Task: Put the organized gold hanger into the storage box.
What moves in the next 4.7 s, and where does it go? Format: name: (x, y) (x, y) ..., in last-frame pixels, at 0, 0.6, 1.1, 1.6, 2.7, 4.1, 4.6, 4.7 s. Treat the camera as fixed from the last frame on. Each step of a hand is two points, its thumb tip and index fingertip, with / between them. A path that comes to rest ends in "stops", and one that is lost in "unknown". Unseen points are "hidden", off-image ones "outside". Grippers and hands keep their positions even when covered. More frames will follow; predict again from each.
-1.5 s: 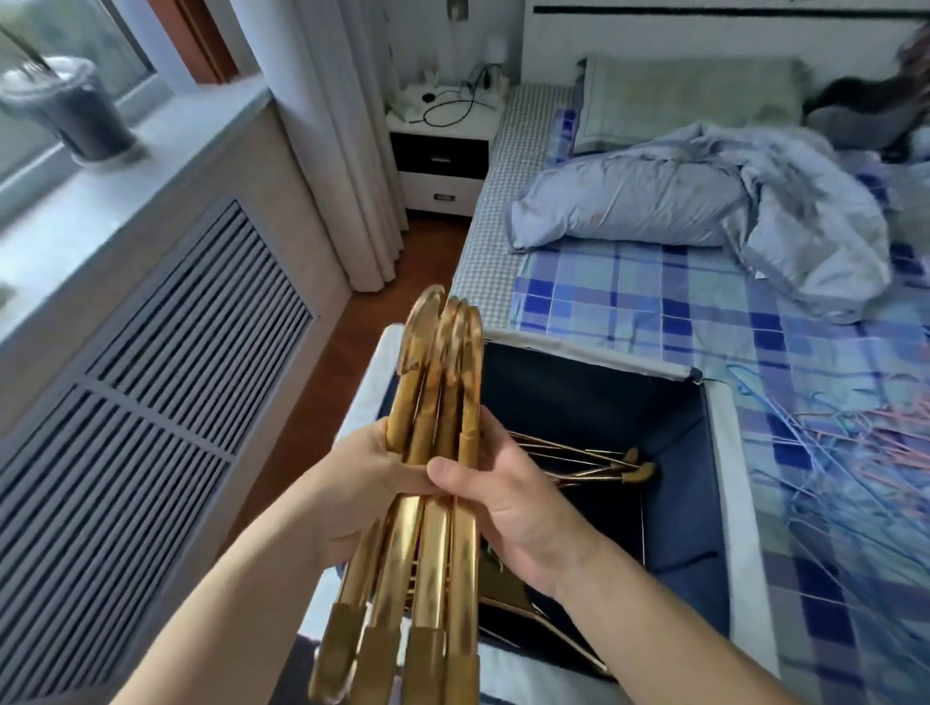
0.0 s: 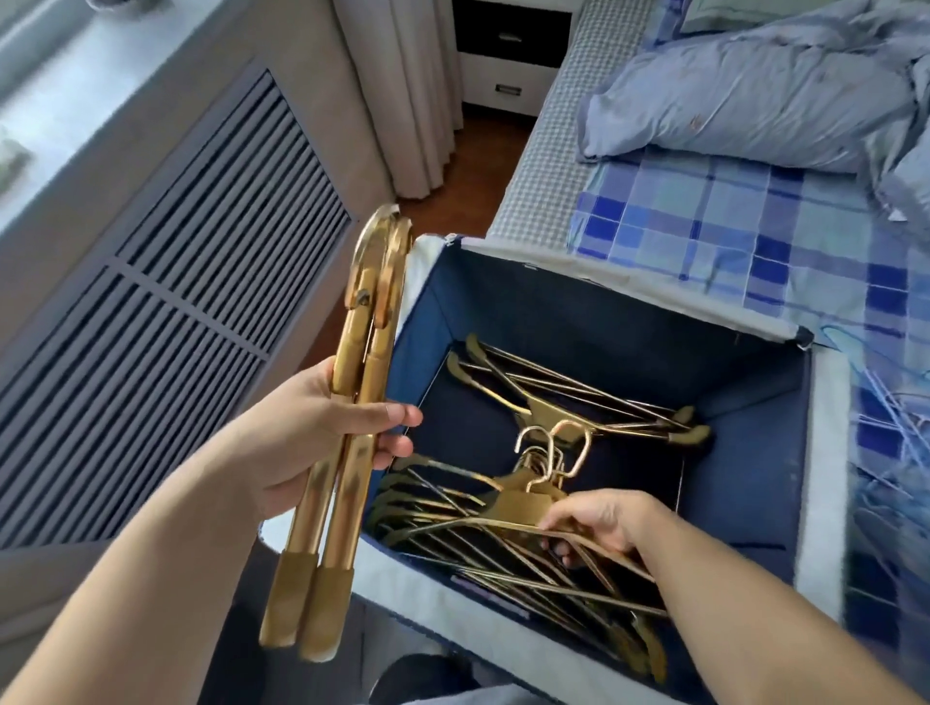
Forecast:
pair of gold hangers: (346, 429) (361, 418) (353, 429) (399, 424) (517, 460) (556, 402) (558, 404) (553, 412)
left hand: (412, 419)/(392, 385) (416, 408)/(403, 371) (409, 420)/(397, 376) (478, 439)/(478, 387) (451, 449)/(477, 440) (447, 490)/(458, 467) (455, 447)/(470, 438) (456, 439)/(473, 435)
right hand: (539, 544)/(546, 555) (580, 574)/(566, 546) (562, 573)/(578, 568) (608, 384)/(606, 372) (570, 534)/(544, 440) (620, 449)/(603, 404) (622, 429)/(604, 377) (664, 461)/(642, 414)

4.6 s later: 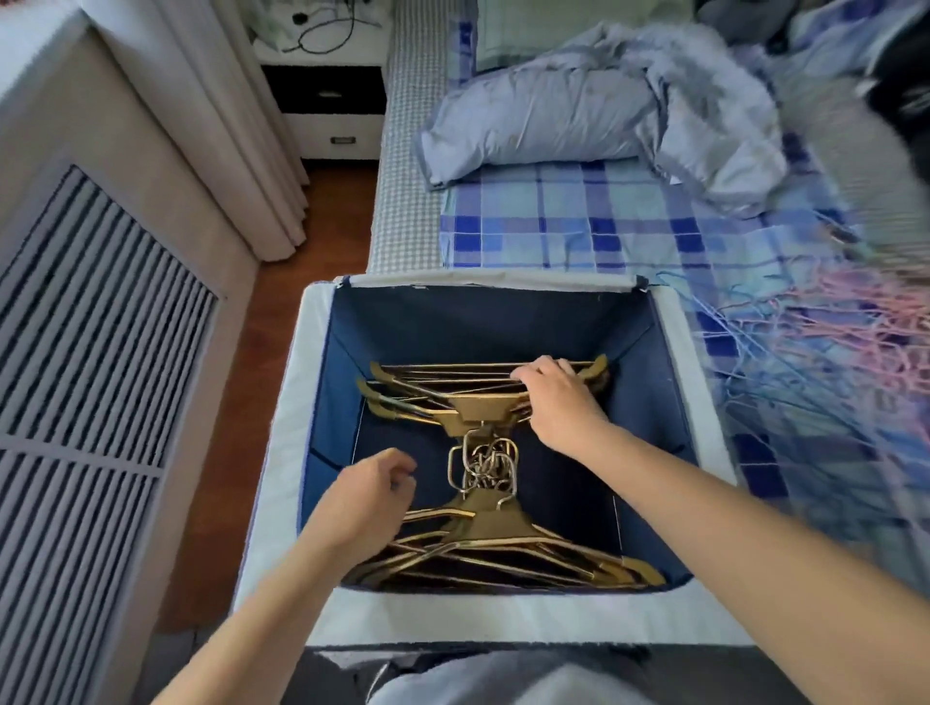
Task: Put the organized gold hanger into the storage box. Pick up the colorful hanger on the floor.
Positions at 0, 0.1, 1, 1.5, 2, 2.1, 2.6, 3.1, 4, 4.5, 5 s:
pair of gold hangers: (484, 397) (482, 403) outside hidden hidden hidden hidden hidden hidden hidden hidden
left hand: (406, 472)/(417, 459) (404, 463)/(419, 455) outside outside outside outside outside outside outside outside outside
right hand: (543, 402)/(514, 364) (583, 415)/(553, 383) outside outside outside outside outside outside outside outside outside

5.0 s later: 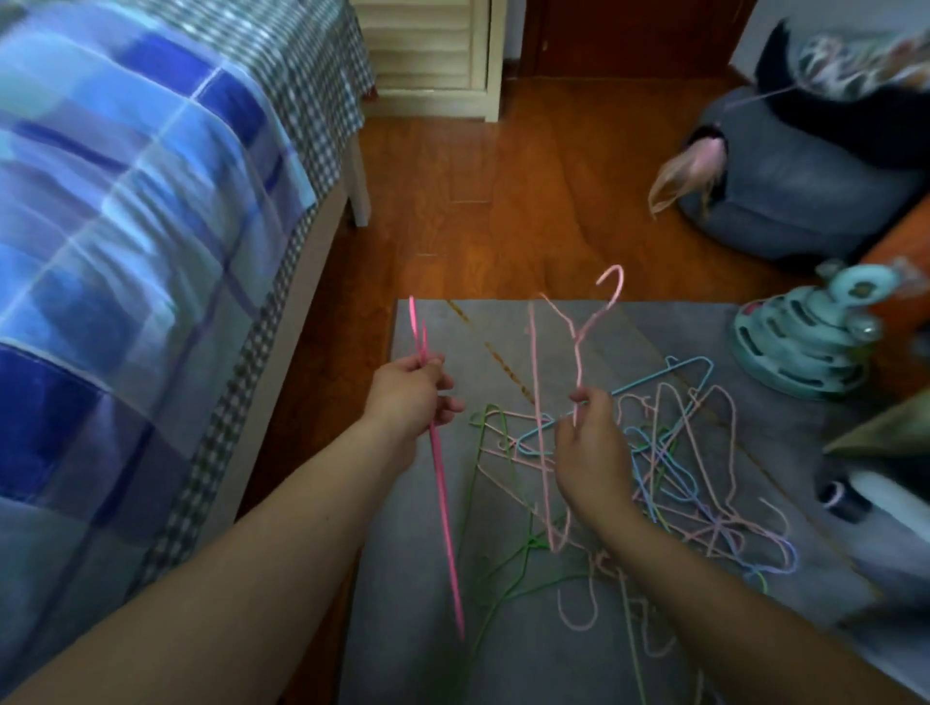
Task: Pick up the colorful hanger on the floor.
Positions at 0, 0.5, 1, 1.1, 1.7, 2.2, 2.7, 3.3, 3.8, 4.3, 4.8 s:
hot pink hanger: (437, 458) (529, 449) (514, 434) (524, 448) (498, 525) (504, 537) (496, 522) (427, 533) (432, 533) (438, 479) (464, 478)
light pink hanger: (559, 414) (561, 444) (565, 389) (523, 412) (472, 499) (476, 511) (469, 500) (410, 512) (418, 510) (426, 459) (448, 454)
pale pink hanger: (690, 501) (690, 501) (690, 501) (690, 501) (690, 501) (689, 535) (598, 450) (543, 472) (535, 479) (507, 376) (494, 482)
periwinkle blue hanger: (712, 545) (712, 545) (712, 545) (712, 545) (712, 545) (712, 545) (654, 590) (619, 589) stops
left hand: (434, 365)/(441, 363) (536, 349)/(529, 310) (513, 370)/(522, 336) (501, 381)/(502, 346) (507, 433)/(510, 425) (533, 457)/(537, 461) (515, 434)/(518, 444) (436, 441)/(434, 443) (428, 440)/(432, 446) (438, 405)/(434, 387) (460, 399)/(454, 381)
right hand: (562, 418)/(566, 399) (556, 418)/(554, 410) (579, 387)/(582, 350) (543, 429)/(538, 385) (651, 538)/(650, 531) (657, 572)/(662, 572) (580, 512)/(583, 524) (626, 537)/(618, 524) (594, 537)/(601, 538) (557, 440)/(539, 447) (520, 524)/(510, 526)

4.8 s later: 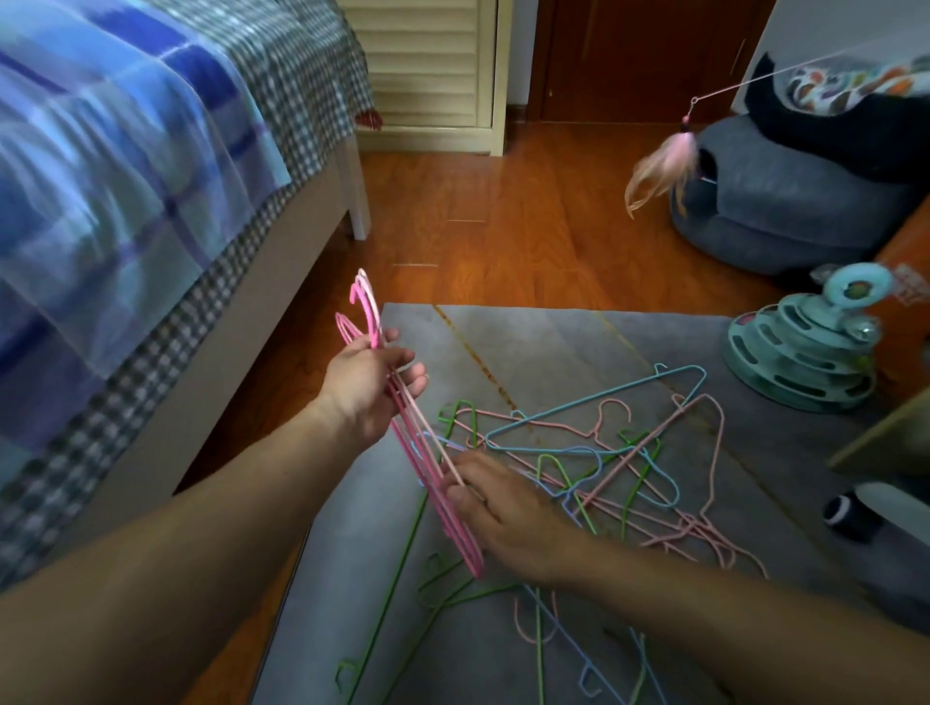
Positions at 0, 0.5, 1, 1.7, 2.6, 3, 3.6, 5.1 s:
hot pink hanger: (407, 443) (407, 478) (424, 489) (436, 472) (433, 502) (408, 497) (351, 446) (457, 519)
light pink hanger: (414, 440) (420, 476) (441, 486) (446, 469) (440, 503) (414, 497) (357, 446) (465, 520)
pale pink hanger: (427, 436) (432, 476) (456, 487) (454, 467) (453, 503) (424, 498) (362, 445) (488, 523)
periwinkle blue hanger: (567, 567) (554, 554) (565, 555) (509, 472) (458, 508) (428, 503) (371, 453) (486, 523)
light green hanger: (581, 611) (581, 611) (581, 611) (581, 611) (590, 606) (587, 578) (551, 468) (502, 511)
left hand: (406, 357)/(401, 339) (406, 375)/(415, 368) (428, 394)/(440, 374) (452, 370)/(465, 360) (440, 424)/(447, 402) (431, 424)/(447, 398) (400, 381)/(404, 373) (509, 434)/(526, 410)
right hand: (449, 481)/(446, 490) (583, 515)/(587, 505) (580, 536)/(580, 525) (479, 398)/(483, 417) (606, 568)/(625, 571) (611, 534)/(619, 540) (575, 408)/(572, 415) (727, 527)/(729, 536)

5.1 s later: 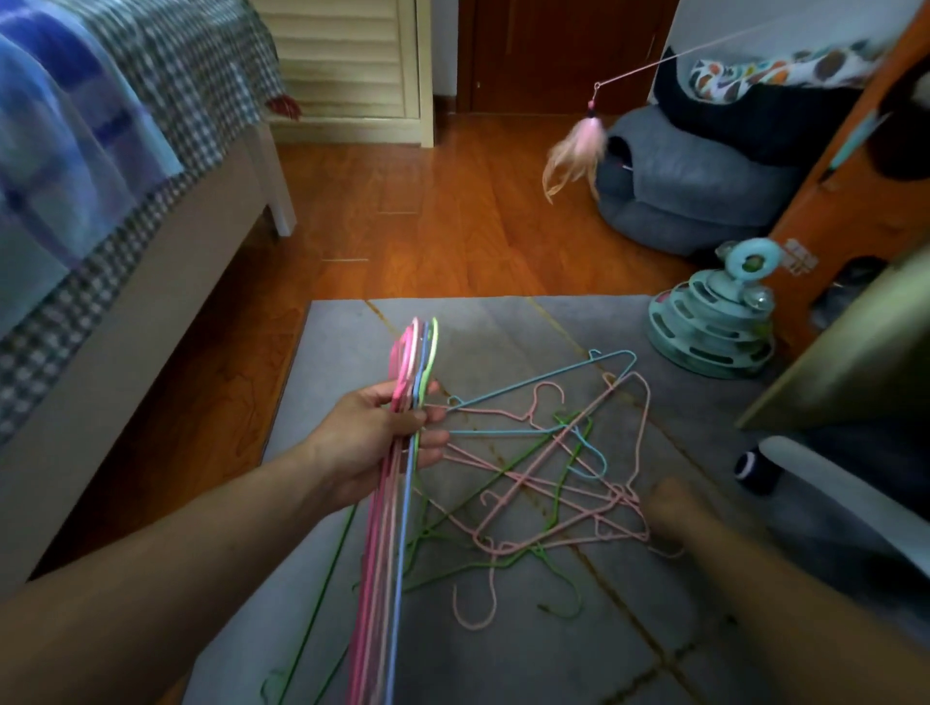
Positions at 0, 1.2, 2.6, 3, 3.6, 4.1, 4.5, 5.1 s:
hot pink hanger: (376, 516) (333, 493) (317, 529) (331, 511) (335, 517) (315, 503) (320, 498) (316, 495)
light pink hanger: (385, 516) (340, 493) (323, 529) (338, 511) (343, 518) (322, 503) (327, 498) (324, 495)
pale pink hanger: (392, 516) (346, 492) (329, 529) (344, 511) (349, 518) (328, 504) (333, 498) (330, 494)
periwinkle blue hanger: (403, 516) (355, 495) (337, 528) (352, 511) (357, 518) (337, 504) stops
light green hanger: (410, 501) (354, 484) (337, 521) (352, 505) (360, 512) (342, 497) stops
light pink hanger: (589, 472) (530, 422) (504, 436) (572, 377) (645, 411) (533, 393) (479, 340) (474, 306)
turquoise hanger: (552, 400) (497, 427) (473, 462) (462, 456) (462, 456) (410, 434) (395, 450) (395, 450)
dark green hanger: (501, 523) (501, 523) (501, 523) (501, 523) (501, 523) (472, 451) (455, 494) (455, 494)
left hand: (428, 424)/(443, 397) (345, 402)/(352, 385) (344, 426)/(349, 409) (355, 412)/(360, 398) (364, 419)/(367, 405) (341, 412)/(347, 398) (334, 399)/(336, 386) (353, 385)/(354, 372)
right hand: (651, 494)/(655, 502) (552, 324)/(553, 343) (534, 464)/(527, 458) (553, 410)/(546, 407) (643, 449)/(650, 431) (613, 407)/(604, 399) (509, 355)/(487, 351) (517, 345)/(512, 331)

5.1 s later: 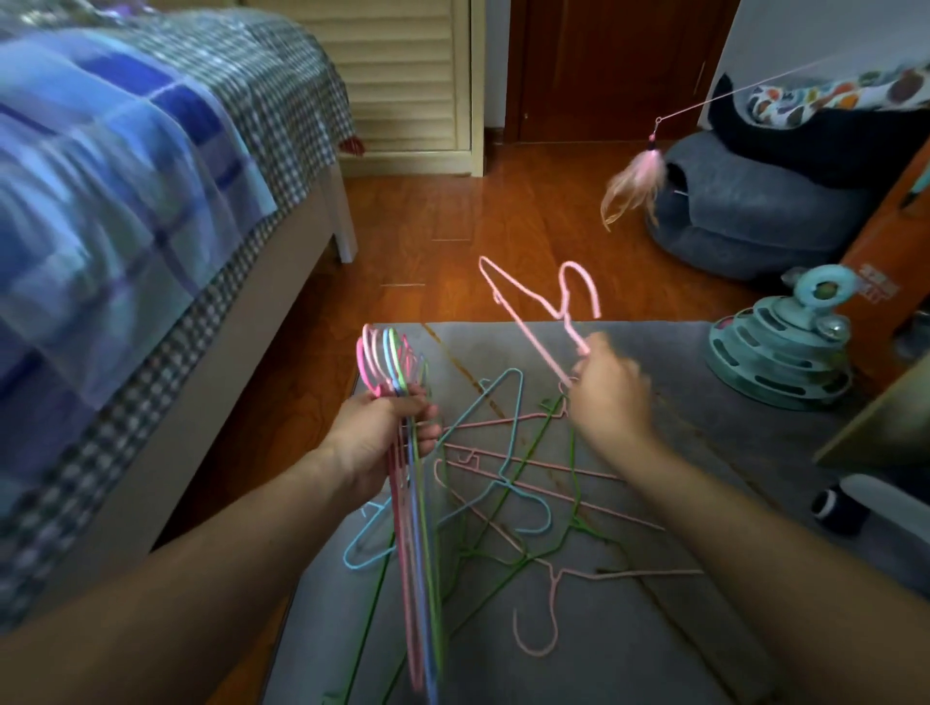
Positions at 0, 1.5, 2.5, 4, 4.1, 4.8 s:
hot pink hanger: (397, 509) (381, 534) (354, 493) (403, 540) (393, 544) (337, 543)
light pink hanger: (404, 509) (388, 534) (363, 490) (410, 541) (402, 544) (345, 543)
pale pink hanger: (410, 509) (394, 535) (370, 489) (417, 541) (409, 544) (353, 543)
periwinkle blue hanger: (418, 516) (396, 542) (379, 490) (425, 541) (419, 544) (360, 543)
light green hanger: (430, 509) (402, 542) (388, 489) (431, 541) (426, 545) (366, 542)
light pink hanger: (552, 334) (414, 528) (394, 483) (438, 542) (433, 545) (371, 542)
turquoise hanger: (462, 468) (462, 468) (515, 449) (447, 547) (445, 550) (375, 543)
left hand: (431, 406)/(432, 394) (439, 443)/(447, 428) (372, 379)/(372, 366) (453, 437)/(457, 432) (435, 437)/(436, 435) (376, 444)/(376, 436)
right hand: (586, 371)/(581, 358) (561, 507)/(545, 505) (573, 337)/(566, 337) (515, 386)/(509, 394) (537, 488)/(523, 491) (541, 619)/(532, 588)

